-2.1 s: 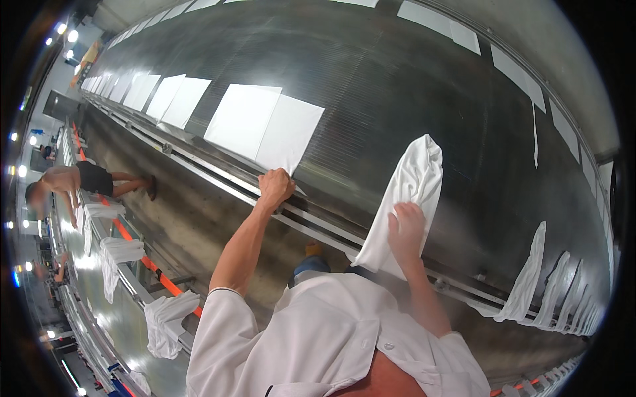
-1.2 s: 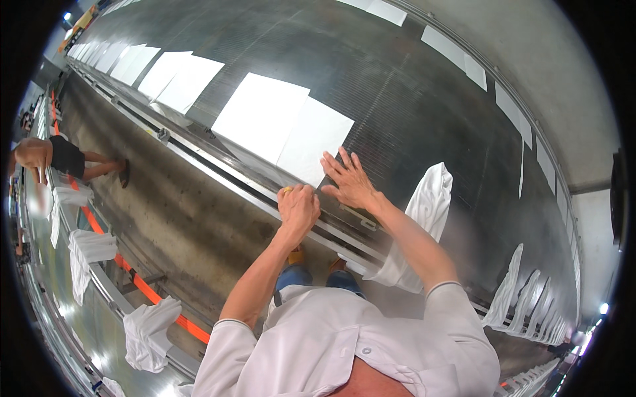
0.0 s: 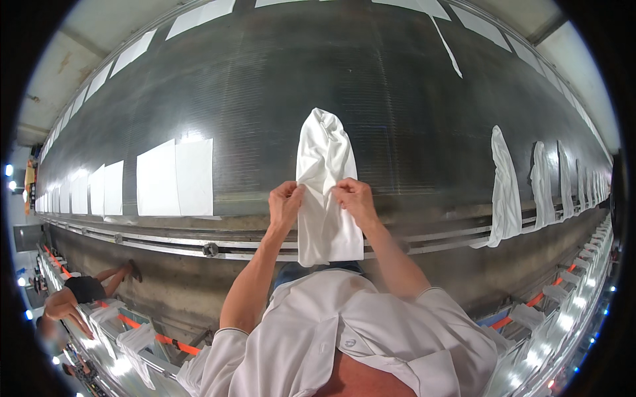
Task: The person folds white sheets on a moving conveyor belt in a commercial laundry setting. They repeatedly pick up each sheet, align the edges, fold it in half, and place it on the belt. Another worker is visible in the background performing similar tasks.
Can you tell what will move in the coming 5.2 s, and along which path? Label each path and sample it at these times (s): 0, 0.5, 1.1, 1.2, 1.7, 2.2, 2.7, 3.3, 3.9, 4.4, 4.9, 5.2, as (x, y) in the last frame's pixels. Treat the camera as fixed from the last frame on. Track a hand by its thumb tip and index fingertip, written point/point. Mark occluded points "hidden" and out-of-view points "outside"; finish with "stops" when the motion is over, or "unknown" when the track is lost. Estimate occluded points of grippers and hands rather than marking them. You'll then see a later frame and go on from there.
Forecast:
white fabric sheet: (327, 187) (313, 227) (322, 193) (324, 189) (325, 190) (327, 191) (327, 188) (316, 202) (309, 172) (308, 181) stops
left hand: (300, 188)/(300, 188) (234, 204)/(240, 206) (233, 186)/(244, 190) (241, 196)/(248, 201) (225, 188)/(229, 189) (241, 178)/(249, 180) (236, 186)/(240, 184) (184, 154)/(194, 151) (195, 162)/(202, 158) (186, 176)/(193, 172) (184, 182)/(192, 177) (185, 186)/(191, 181)
right hand: (335, 190)/(337, 192) (415, 216)/(413, 219) (408, 172)/(394, 178) (396, 187)/(393, 190) (404, 185)/(402, 186) (410, 174)/(411, 175) (418, 175)/(416, 179) (444, 172)/(441, 176) (397, 168)/(395, 171) (390, 187)/(385, 194) (387, 195)/(382, 201) (389, 195)/(382, 202)

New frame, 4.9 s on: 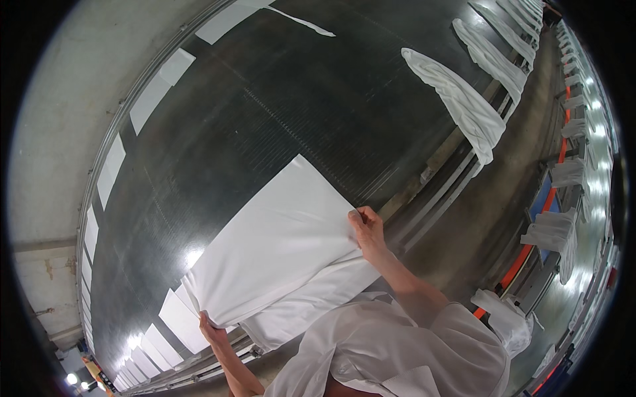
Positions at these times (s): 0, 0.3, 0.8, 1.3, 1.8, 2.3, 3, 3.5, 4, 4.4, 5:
left hand: (202, 312)/(205, 303) (205, 314)/(207, 306) (207, 316)/(208, 308) (208, 319)/(210, 311) (208, 319)/(213, 311) (209, 318)/(213, 311) (213, 321)/(215, 315) (211, 318)/(197, 320) (317, 225)/(300, 196) (326, 205)/(310, 177) (325, 196)/(308, 169)
right hand: (350, 213)/(351, 219) (351, 213)/(352, 220) (351, 214)/(355, 221) (356, 218)/(358, 223) (356, 218)/(358, 222) (354, 218)/(358, 222) (355, 215)/(361, 221) (355, 216)/(362, 221) (355, 217)/(361, 221) (355, 220)/(365, 216) (377, 226)/(386, 217)

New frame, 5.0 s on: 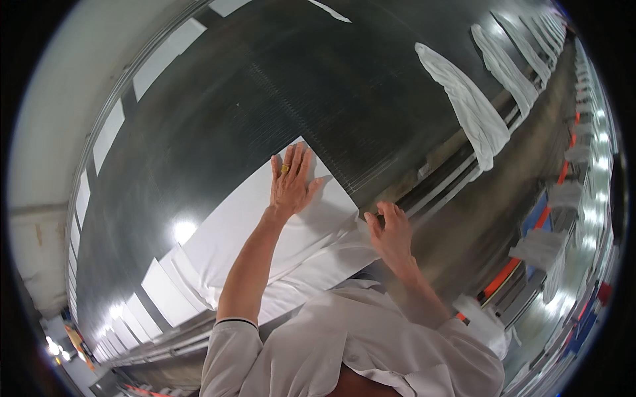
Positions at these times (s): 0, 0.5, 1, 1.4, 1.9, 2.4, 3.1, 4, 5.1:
white fabric sheet: (286, 233) (286, 233) (270, 247) (268, 269) (268, 231) (244, 243) (229, 259) (237, 250) (259, 220)
left hand: (320, 179)/(306, 149) (244, 334)/(242, 338) (259, 323)/(263, 323) (225, 336)/(218, 332) (248, 287)/(244, 292) (219, 311)/(217, 309) (221, 300)/(219, 300) (229, 297)/(230, 300) (288, 242)/(282, 241)
right hand: (368, 215)/(379, 207) (385, 262)/(389, 257) (381, 259)/(382, 262) (366, 254)/(364, 248) (330, 242)/(348, 230) (307, 246)/(306, 238) (182, 250)/(182, 251) (204, 233)/(204, 230) (230, 184)/(225, 180)

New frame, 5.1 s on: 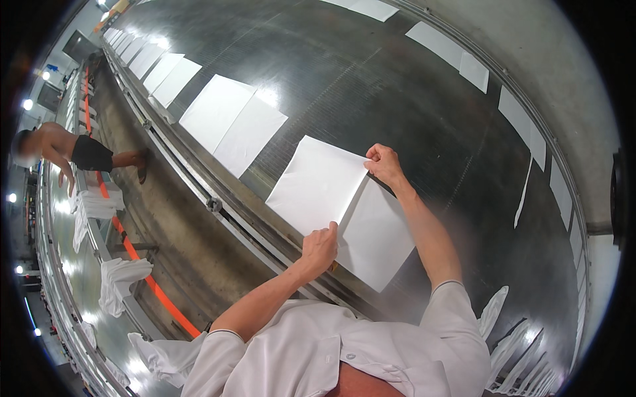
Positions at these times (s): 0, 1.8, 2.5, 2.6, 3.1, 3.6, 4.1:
white fabric sheet: (343, 206) (361, 220) stops
white fabric sheet: (492, 313) (492, 313) (469, 332) (467, 332) (469, 347) (460, 348) (457, 324)
left hand: (330, 240)/(329, 234) (282, 218)/(277, 201) (457, 325)/(461, 323) (457, 321)/(458, 319) (441, 300)/(445, 296) (422, 280)/(427, 270) (400, 297)/(393, 288)
right hand: (366, 164)/(368, 159) (379, 324)/(393, 317) (465, 327)/(465, 325) (468, 325)/(467, 323) (489, 355)/(486, 354) (498, 360)/(495, 359) (458, 345)/(465, 343)

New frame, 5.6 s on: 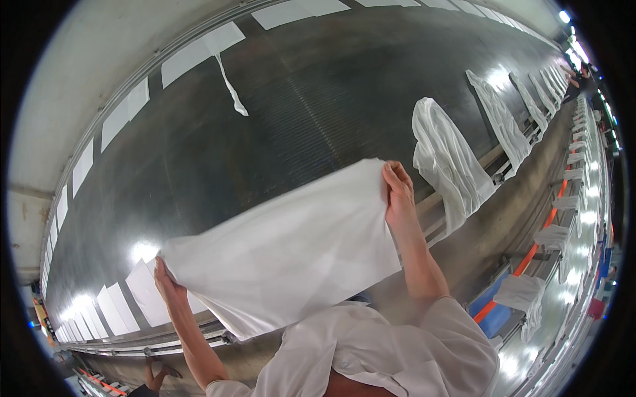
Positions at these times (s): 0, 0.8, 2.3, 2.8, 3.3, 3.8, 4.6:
white fabric sheet: (288, 248) (277, 240) (276, 246) (276, 247) stops
left hand: (157, 259)/(165, 252) (175, 275)/(181, 269) (180, 293)/(185, 289) (181, 295)/(186, 290) (184, 296)/(188, 290) stops
right hand: (388, 167)/(387, 170) (353, 209)/(353, 213) (357, 218)/(357, 223) (358, 219)/(358, 224) (360, 220)/(359, 225) stops

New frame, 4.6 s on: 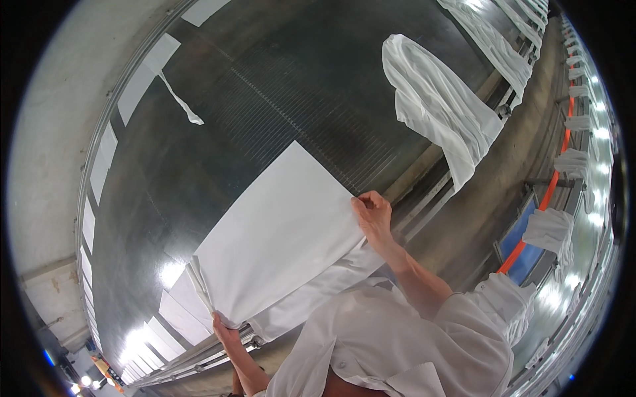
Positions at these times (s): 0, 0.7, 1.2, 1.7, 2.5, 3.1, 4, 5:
white fabric sheet: (286, 241) (286, 242) (286, 242) (280, 243) (280, 243) (285, 285) (267, 244) (260, 243)
left hand: (213, 313)/(218, 305) (213, 311)/(206, 319) (312, 188)/(283, 164) (338, 185)/(309, 161) (276, 326)/(275, 324) (268, 364)/(265, 360) (257, 316)/(250, 311) (236, 306)/(235, 306)
right hand: (355, 200)/(357, 202) (355, 199)/(358, 202) (354, 198)/(358, 201) (370, 211)/(377, 193) (388, 244)/(385, 243) (403, 276)/(404, 274) (350, 242)/(363, 228) (193, 255)/(194, 255)

